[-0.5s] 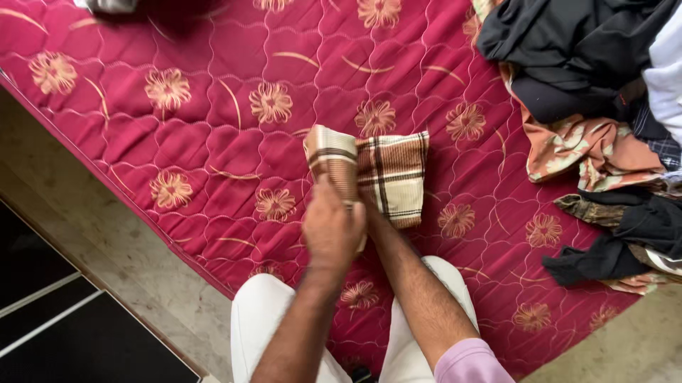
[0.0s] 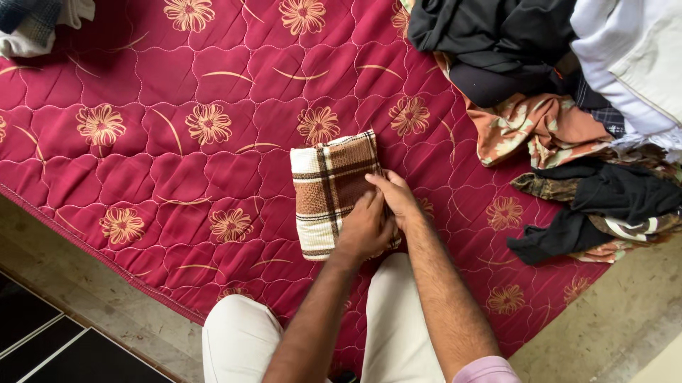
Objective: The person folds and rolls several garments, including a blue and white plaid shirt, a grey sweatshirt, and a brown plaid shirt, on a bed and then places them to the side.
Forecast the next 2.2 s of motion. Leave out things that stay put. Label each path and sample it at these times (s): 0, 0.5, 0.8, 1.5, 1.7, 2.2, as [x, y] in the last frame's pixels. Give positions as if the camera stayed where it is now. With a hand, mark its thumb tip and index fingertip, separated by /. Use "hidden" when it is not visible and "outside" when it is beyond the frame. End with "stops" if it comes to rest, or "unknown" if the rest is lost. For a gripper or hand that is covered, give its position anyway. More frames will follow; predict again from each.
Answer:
brown and cream plaid shirt: [341, 195] [347, 196] [349, 200] [351, 184] [343, 197] [332, 230]
left hand: [386, 212]/[378, 188] [360, 194]/[348, 157] [363, 199]/[343, 161] [344, 174]/[342, 148] [316, 183]/[291, 175] [268, 194]/[315, 194]
right hand: [371, 173]/[368, 172] [343, 193]/[359, 162] [345, 202]/[363, 161] [340, 224]/[372, 180] [377, 184]/[400, 166] [369, 205]/[356, 199]

